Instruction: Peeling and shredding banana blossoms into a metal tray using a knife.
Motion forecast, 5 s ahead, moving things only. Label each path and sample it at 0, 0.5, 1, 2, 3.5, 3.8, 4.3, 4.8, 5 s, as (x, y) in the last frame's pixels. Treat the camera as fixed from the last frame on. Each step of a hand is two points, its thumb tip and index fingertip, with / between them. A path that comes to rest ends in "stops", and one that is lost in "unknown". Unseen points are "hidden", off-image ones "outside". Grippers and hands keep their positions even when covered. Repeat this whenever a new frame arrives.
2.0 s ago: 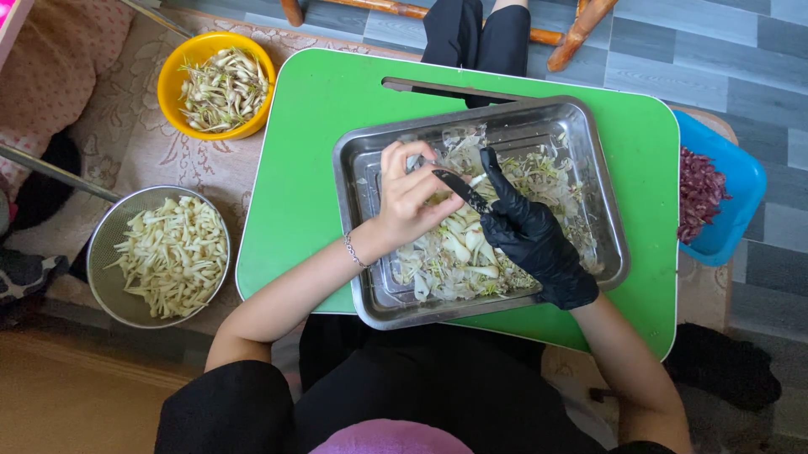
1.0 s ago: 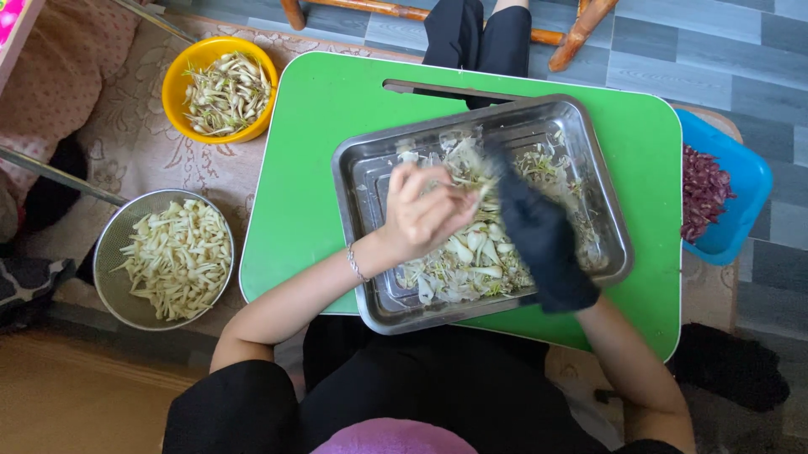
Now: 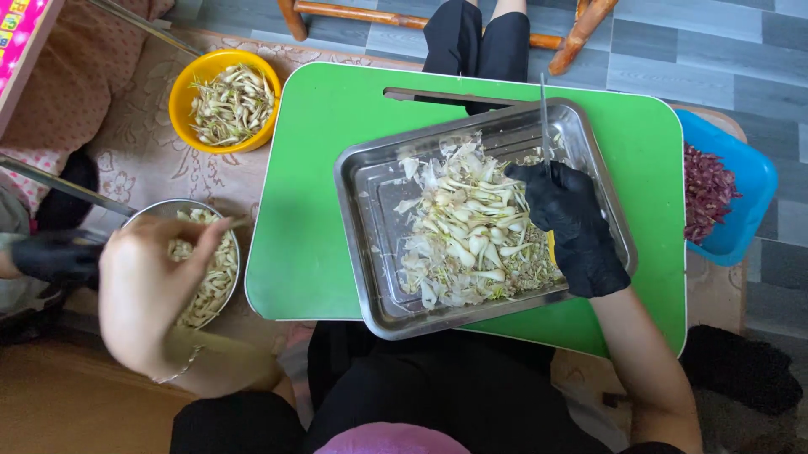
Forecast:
yellow-handled knife: (548, 174) (561, 166) (700, 106) (685, 208) (495, 206) (491, 199) (485, 201) stops
left hand: (228, 226)/(206, 235) (193, 249)/(183, 278) (553, 274)/(561, 212) (592, 292)/(592, 275) (478, 191)/(477, 172) (475, 187)/(475, 174) (473, 185)/(472, 178) (473, 187)/(472, 187) (476, 189)/(474, 190)
right hand: (530, 173)/(513, 168) (548, 158)/(516, 152) (753, 93)/(738, 15) outside (491, 213)/(489, 171) (489, 206)/(485, 167) (483, 207)/(479, 174) (479, 211)/(477, 187) (475, 212)/(476, 188)

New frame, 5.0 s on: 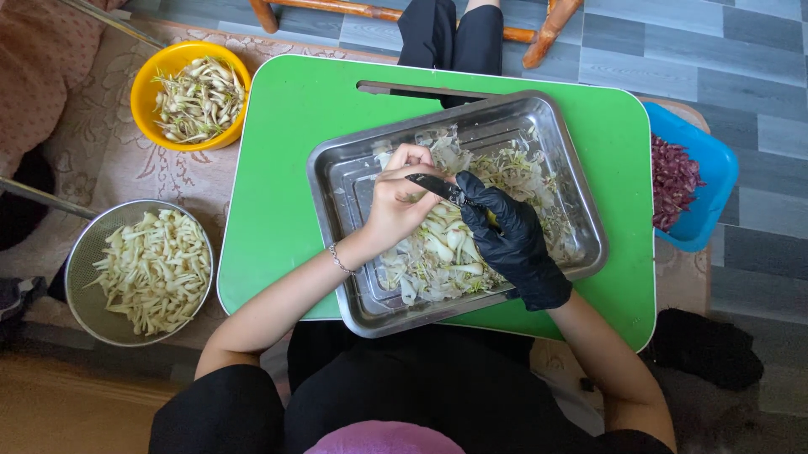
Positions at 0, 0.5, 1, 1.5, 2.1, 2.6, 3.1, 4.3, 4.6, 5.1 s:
yellow-handled knife: (460, 198) (468, 193) (463, 196) (464, 196) (472, 192) (477, 193) (474, 195) (480, 192) (475, 192) (466, 197)
left hand: (455, 183)/(454, 185) (456, 188)/(457, 179) (450, 182)/(451, 183) (454, 187)/(453, 191) (456, 188)/(459, 187) (450, 181)/(458, 167) (452, 186)/(454, 176) stops
right hand: (455, 207)/(456, 183) (488, 204)/(478, 194) (477, 205)/(466, 174) (473, 211)/(468, 184) (473, 206)/(475, 182) (483, 202)/(473, 199) (482, 200)/(470, 204) (488, 204)/(479, 182) (497, 200)/(474, 182) (495, 196)/(469, 208)

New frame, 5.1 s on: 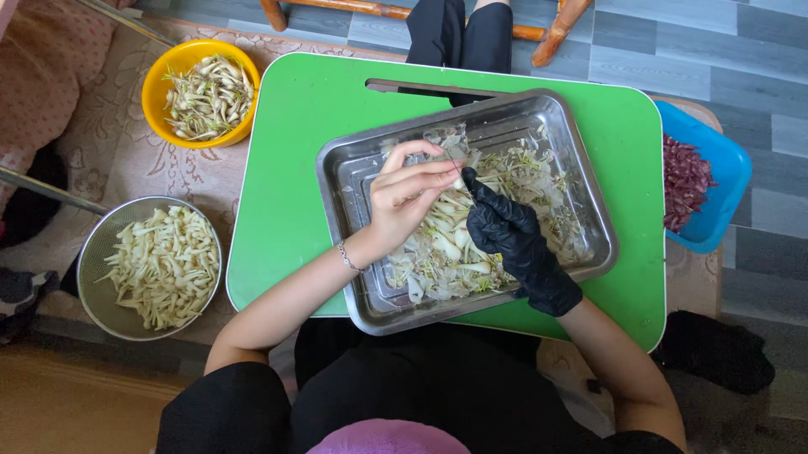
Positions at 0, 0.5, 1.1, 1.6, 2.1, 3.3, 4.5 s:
yellow-handled knife: (473, 197) (474, 197) (473, 197) (487, 187) (487, 195) (476, 195) (476, 197)
small pale vegetable bulb: (457, 182) (457, 182) (458, 183) (451, 172) (461, 173) (458, 166) (456, 165)
left hand: (456, 180)/(460, 177) (455, 178)/(458, 177) (456, 180)/(459, 180) (459, 180)/(453, 165) (464, 183)/(457, 169) (455, 172)/(455, 154) (458, 175)/(462, 160)
right hand: (503, 195)/(477, 207) (500, 205)/(472, 193) (500, 197)/(483, 210) (496, 206)/(487, 171) (495, 202)/(471, 191) (492, 218)/(475, 184) (495, 199)/(476, 185)

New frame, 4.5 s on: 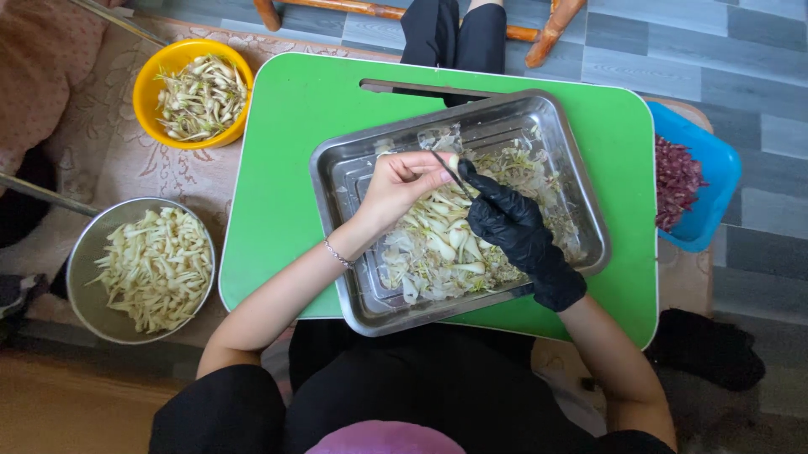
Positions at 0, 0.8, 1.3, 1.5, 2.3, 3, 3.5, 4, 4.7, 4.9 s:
small pale vegetable bulb: (452, 164) (441, 169) (452, 179) (449, 176) (451, 180) stops
left hand: (454, 174)/(458, 159) (448, 184)/(445, 163) (450, 188)/(442, 175) (450, 184)/(451, 170) (455, 185)/(453, 175) (454, 185)/(452, 175) (455, 189)/(453, 181) (458, 192)/(456, 188) (462, 194)/(461, 190) (458, 186)/(458, 184)
right hand: (491, 197)/(471, 184) (491, 196)/(471, 160) (485, 210)/(477, 177) (480, 207)/(474, 168) (477, 205)/(469, 174) (479, 204)/(469, 183) (472, 205)/(468, 184) (476, 209)/(479, 192) (475, 204)/(476, 195) (472, 200)/(475, 184)

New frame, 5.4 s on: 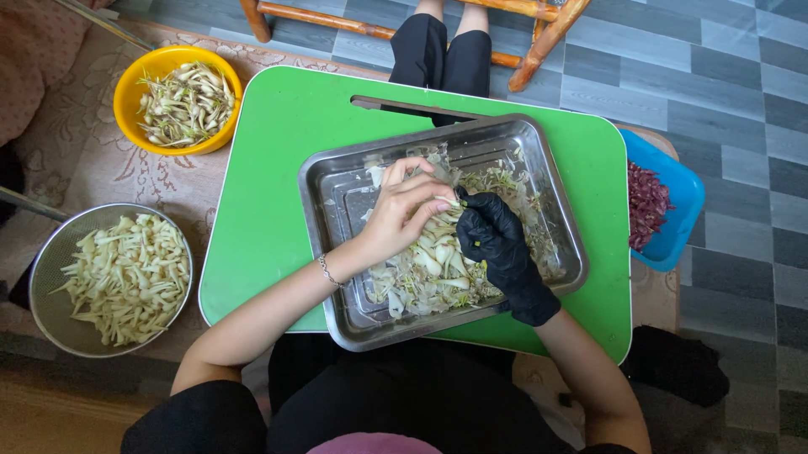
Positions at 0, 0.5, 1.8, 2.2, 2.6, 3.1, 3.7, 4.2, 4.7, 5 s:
yellow-handled knife: (463, 204) (469, 208) (457, 202) (460, 197) (501, 173) (483, 178) (465, 196) (459, 204) (467, 195) (490, 173)
small pale vegetable bulb: (448, 201) (447, 195) (447, 206) (453, 214) (449, 207) (432, 168) (440, 186) (440, 190) (443, 188) (319, 108)
left hand: (450, 204)/(454, 200) (448, 201)/(436, 199) (449, 206)/(444, 202) (449, 216)/(447, 206) (451, 208)/(450, 199) (439, 182)/(438, 169) (442, 192)/(441, 185) (439, 191)/(442, 188) (442, 194)/(450, 184) (313, 158)/(318, 118)
right hand: (467, 219)/(465, 202) (477, 217)/(465, 204) (458, 214)/(468, 192) (464, 208)/(465, 195) (503, 180)/(499, 171) (482, 187)/(474, 163) (464, 208)/(468, 173) (470, 212)/(454, 181) (466, 220)/(472, 178) (489, 193)/(488, 151)

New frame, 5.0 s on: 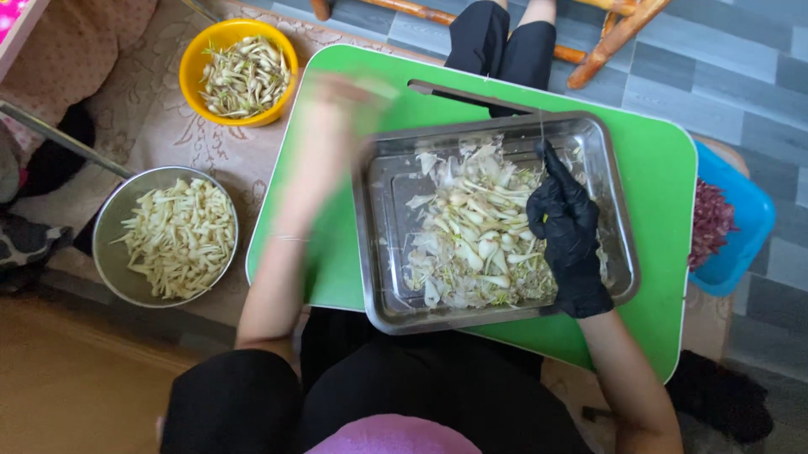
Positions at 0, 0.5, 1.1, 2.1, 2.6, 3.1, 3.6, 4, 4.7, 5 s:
yellow-handled knife: (545, 170) (555, 166) (549, 168) (527, 201) (560, 200) (553, 196) (541, 203) (529, 198) (511, 197) (512, 196)
pale vegetable bulb with thin stem: hidden hidden hidden (492, 200) (490, 194) (521, 196) (500, 210) (499, 197) (481, 206) (482, 209)
left hand: (364, 139)/(374, 98) (162, 222)/(160, 251) (461, 240)/(458, 219) (501, 209)/(506, 197) (492, 205)/(496, 191) (507, 221)/(511, 187) (509, 221)/(510, 205) (498, 192)/(511, 178) (488, 193)/(500, 177) (491, 197)/(502, 187)
right hand: (542, 191)/(545, 147) (557, 173)/(555, 144) (541, 177)/(532, 165) (507, 196)/(518, 185) (547, 179)/(535, 162) (511, 198)/(524, 168) (511, 208)/(517, 207) (501, 207)/(509, 206) (505, 207)/(513, 163) (506, 205)/(507, 168)

